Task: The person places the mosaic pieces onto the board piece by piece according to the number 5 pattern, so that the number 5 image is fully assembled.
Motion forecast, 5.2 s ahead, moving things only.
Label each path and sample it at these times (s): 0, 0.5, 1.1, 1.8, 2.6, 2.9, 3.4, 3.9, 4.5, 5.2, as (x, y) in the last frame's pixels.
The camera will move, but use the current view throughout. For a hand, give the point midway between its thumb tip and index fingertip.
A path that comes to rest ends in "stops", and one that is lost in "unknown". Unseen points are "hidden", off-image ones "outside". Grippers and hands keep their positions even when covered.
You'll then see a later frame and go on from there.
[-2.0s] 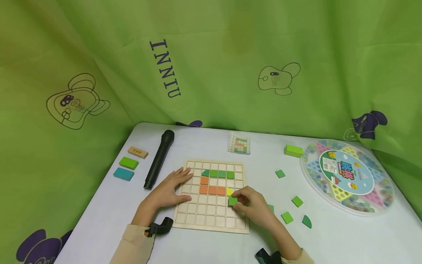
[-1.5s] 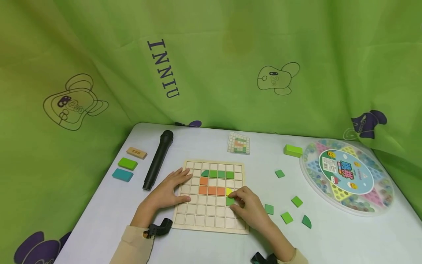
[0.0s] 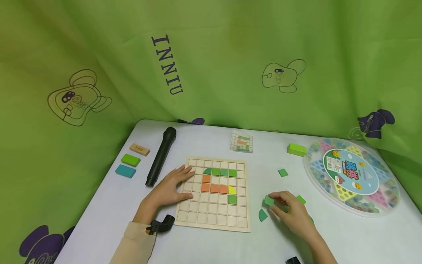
sea-green square tile: (269, 201) (240, 207) (233, 209) stops
dark green quarter-circle tile: (309, 221) (309, 221) (309, 221) (310, 221) (310, 221) (310, 221) (309, 223) (307, 218) (253, 212) (232, 219)
right hand: (269, 203) (240, 208) (232, 212) (274, 209) (306, 222) (306, 223) (309, 224) (306, 220) (252, 214) (230, 222)

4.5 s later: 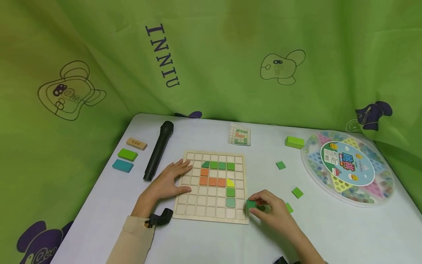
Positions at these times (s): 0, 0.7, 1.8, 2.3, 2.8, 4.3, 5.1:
dark green quarter-circle tile: (251, 205) (230, 213) stops
bright green square tile: (289, 208) (289, 208) (289, 208) (287, 209) (259, 207) (221, 212) (221, 212)
right hand: (249, 208) (228, 216) (282, 206) (287, 211) (258, 210) (230, 207) (283, 165)

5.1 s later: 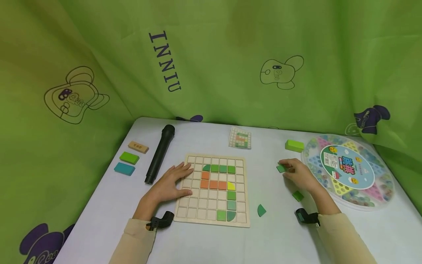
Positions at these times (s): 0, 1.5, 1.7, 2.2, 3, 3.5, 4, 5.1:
sea-green square tile: (281, 169) (214, 213) stops
dark green quarter-circle tile: (261, 210) (261, 210) (261, 210) (261, 210) (261, 210) (258, 209) (215, 212) (202, 212)
right hand: (283, 168) (214, 216) (213, 217) (211, 217) (261, 210) (257, 212) (215, 214) (202, 216)

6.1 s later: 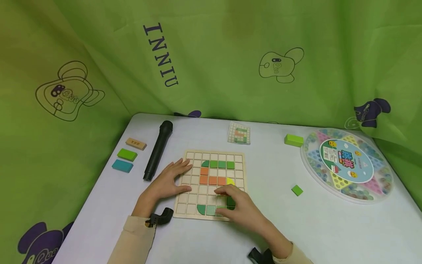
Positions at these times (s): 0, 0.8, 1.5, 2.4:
bright green square tile: (297, 191) (297, 190) (280, 189) (204, 198)
right hand: (215, 203) (296, 190) (279, 190) (202, 200)

